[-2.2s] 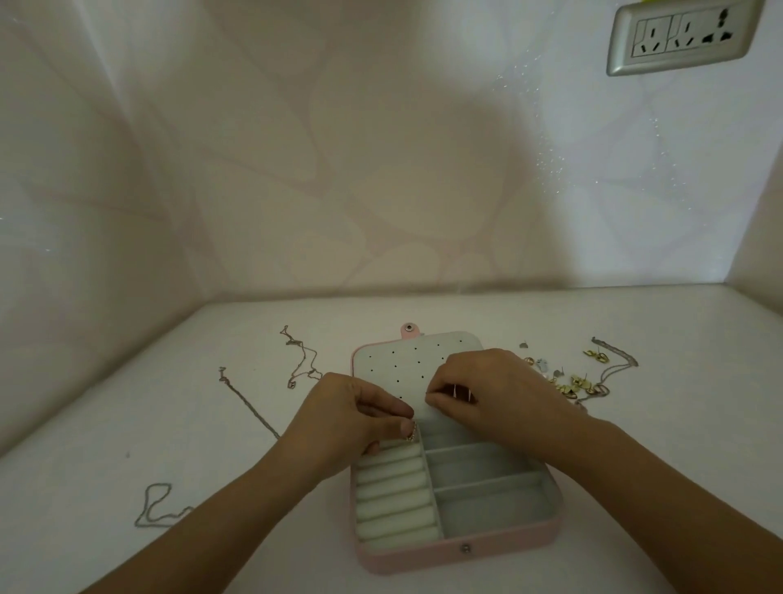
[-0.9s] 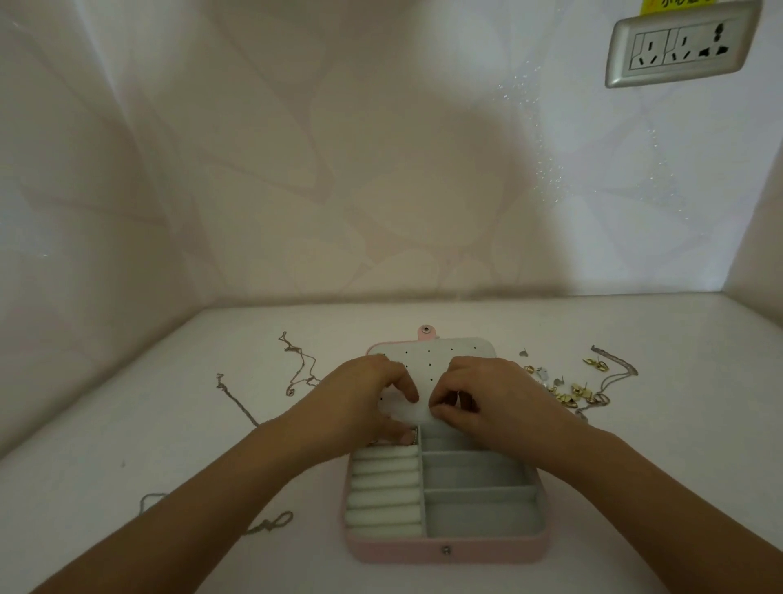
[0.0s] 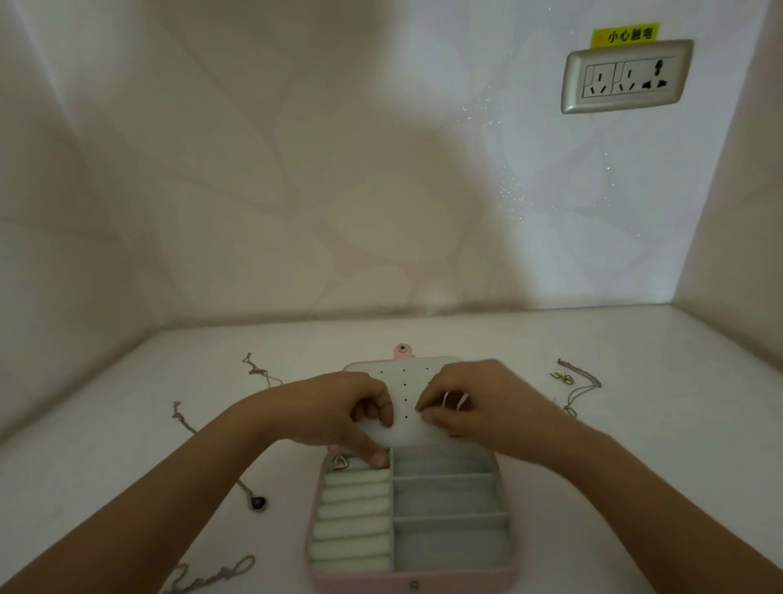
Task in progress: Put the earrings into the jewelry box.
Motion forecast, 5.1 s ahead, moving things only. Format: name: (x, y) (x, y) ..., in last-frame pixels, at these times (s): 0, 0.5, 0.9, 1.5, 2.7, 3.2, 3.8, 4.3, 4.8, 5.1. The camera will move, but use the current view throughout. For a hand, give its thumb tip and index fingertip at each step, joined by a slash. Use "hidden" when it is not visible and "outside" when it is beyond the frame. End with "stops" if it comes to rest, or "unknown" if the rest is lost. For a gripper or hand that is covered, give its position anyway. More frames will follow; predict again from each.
beaded silver earring: (387, 458) (378, 472) stops
large black square earring: hidden hidden hidden hidden hidden (515, 384) (354, 474) (320, 513) stops
tangle of gold earrings and chain: (547, 412) (547, 412) (547, 409) (557, 407) (562, 407) (565, 414) stops
left hand: (393, 461)/(394, 426) (457, 388)/(463, 384) (488, 390)/(475, 392) (466, 363)/(482, 364) (481, 412)/(471, 403) (498, 388)/(514, 385) (347, 464)/(352, 459) (326, 481)/(326, 493) (319, 486)/(326, 498) (333, 485)/(330, 494)
right hand: (424, 412)/(415, 412) (514, 394)/(505, 388) (536, 395)/(524, 397) (565, 380)/(555, 382) (579, 367)/(559, 379) (541, 376)/(537, 384) (447, 389)/(447, 399) (428, 405)/(427, 414) stops

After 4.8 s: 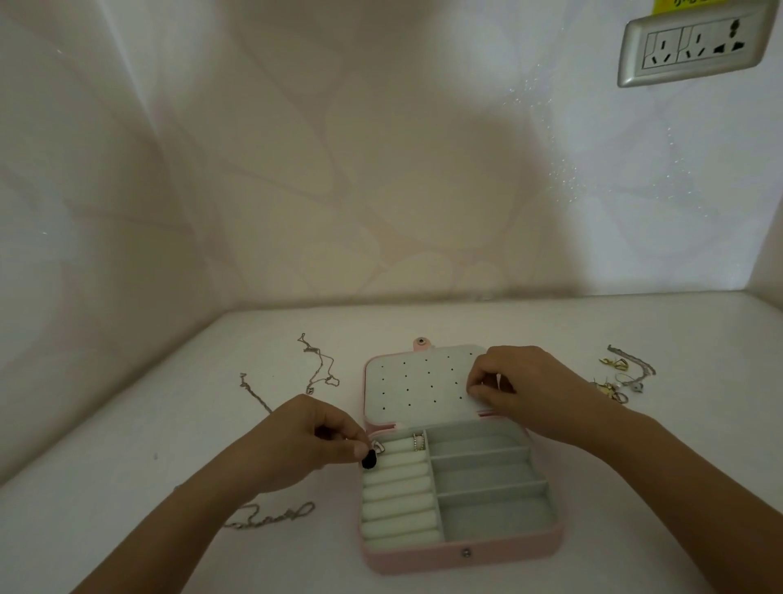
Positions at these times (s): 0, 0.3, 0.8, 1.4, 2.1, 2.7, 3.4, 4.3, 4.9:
large black square earring: (368, 459) (373, 461) (374, 459) (392, 469) stops
round black and gold earring: hidden hidden hidden hidden hidden hidden (552, 385) (428, 429) (439, 467)
left hand: (368, 448)/(375, 457) (381, 448)/(378, 456) (382, 457)/(363, 455) (408, 381)/(390, 387) (486, 411)/(503, 383) (507, 410)/(518, 380) (476, 383)/(492, 377) (426, 422)/(429, 429) (448, 454)/(445, 463)
right hand: (470, 384)/(468, 392) (471, 384)/(467, 390) (470, 384)/(466, 392) (507, 355)/(503, 365) (641, 354)/(598, 360) (679, 359)/(637, 369) (551, 381)/(547, 382) (433, 397)/(438, 407) (434, 410)/(437, 416)

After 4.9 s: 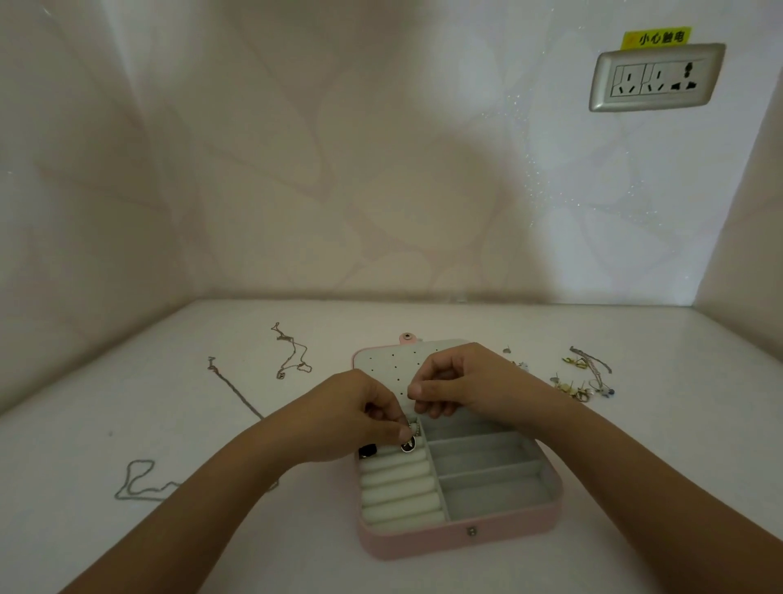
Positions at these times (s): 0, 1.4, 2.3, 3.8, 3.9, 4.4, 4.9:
left hand: (418, 432)/(413, 439) (419, 440)/(405, 436) (419, 437)/(414, 422) (411, 432)/(410, 417) stops
right hand: (406, 390)/(408, 396) (603, 340)/(570, 331) (556, 368)/(551, 368) (582, 411)/(567, 399) (582, 408)/(569, 396) (574, 406)/(563, 397) (553, 388)/(549, 382)

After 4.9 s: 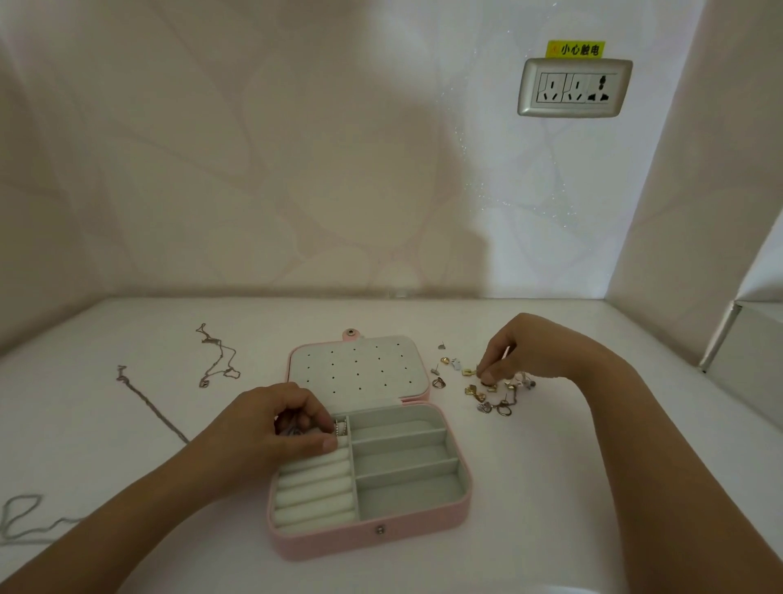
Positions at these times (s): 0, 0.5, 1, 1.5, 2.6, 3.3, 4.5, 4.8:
round black and gold earring: (487, 382) (361, 348) (327, 377) (331, 393) (343, 441) stops
left hand: (344, 443)/(338, 425) (332, 400)/(337, 390) (319, 375)/(335, 381) (321, 394)/(324, 383) (350, 425)/(347, 441) (347, 425)/(334, 435) (347, 388)/(359, 393) (348, 412)/(365, 426)
right hand: (481, 385)/(477, 379) (364, 346)/(357, 354) (329, 375)/(324, 379) (325, 384)/(321, 391) (362, 371)/(367, 372) (363, 372)/(366, 370) (506, 347)/(488, 350) (499, 341)/(458, 343)

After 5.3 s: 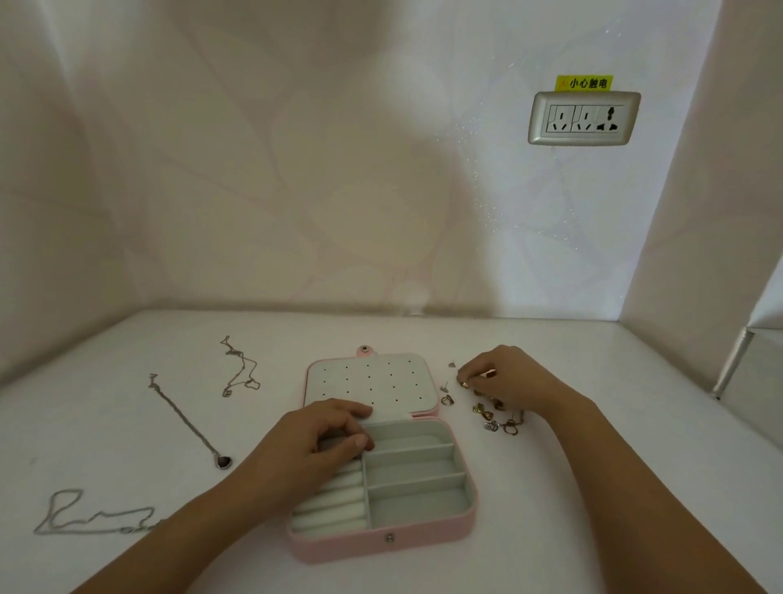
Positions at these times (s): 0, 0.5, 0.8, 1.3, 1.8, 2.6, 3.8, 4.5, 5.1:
small black square earring: hidden hidden hidden hidden (486, 413) (401, 342) (317, 416) (311, 432) (341, 438)
tangle of gold earrings and chain: (498, 418) (506, 412) (503, 410) (507, 405) (515, 412) (508, 395) stops
left hand: (362, 438)/(373, 449) (355, 435)/(367, 451) (399, 403)/(409, 407) (477, 403)/(487, 393) (486, 406)/(494, 404) (403, 336)/(407, 342) (315, 409)/(323, 402) (311, 427)/(320, 421) (343, 433)/(340, 424)
right hand: (475, 379)/(459, 385) (522, 395)/(501, 387) (507, 415)/(492, 396) (507, 404)/(505, 394) (526, 411)/(518, 397) (407, 359)/(404, 360) (335, 453)/(321, 445) (338, 465)/(317, 452) (366, 454)/(343, 449)

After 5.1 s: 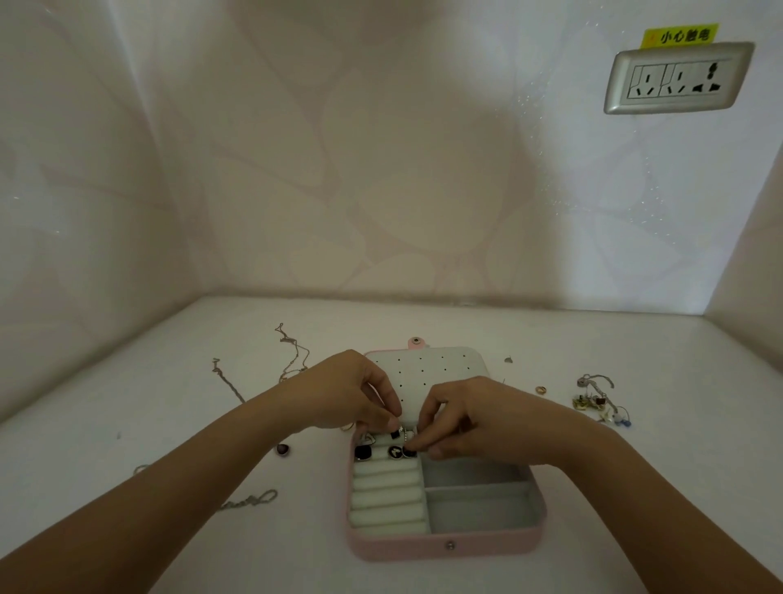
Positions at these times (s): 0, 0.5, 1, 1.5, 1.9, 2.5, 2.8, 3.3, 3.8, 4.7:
small black square earring: (395, 434) (359, 465) (360, 472) (356, 471) (357, 473) (353, 473) (353, 473) (353, 473) hidden hidden
tangle of gold earrings and chain: (592, 407) (592, 407) (592, 407) (592, 407) (592, 407) (592, 407) (592, 407) (611, 394) (613, 397) (634, 396)
left hand: (398, 430)/(396, 421) (369, 458)/(378, 454) (371, 462)/(382, 457) (363, 465)/(357, 451) (363, 471)/(349, 449) (454, 378)/(460, 367) (508, 372)/(525, 368) (510, 382)/(519, 380) (523, 398)/(528, 382) (579, 390)/(593, 391)
right hand: (423, 454)/(399, 446) (424, 454)/(398, 444) (424, 453)/(398, 445) (426, 453)/(398, 443) (425, 452)/(399, 444) (557, 362)/(542, 362) (636, 396)/(604, 390) (590, 404)/(582, 389) (615, 404)/(607, 399) (595, 410)/(600, 395)

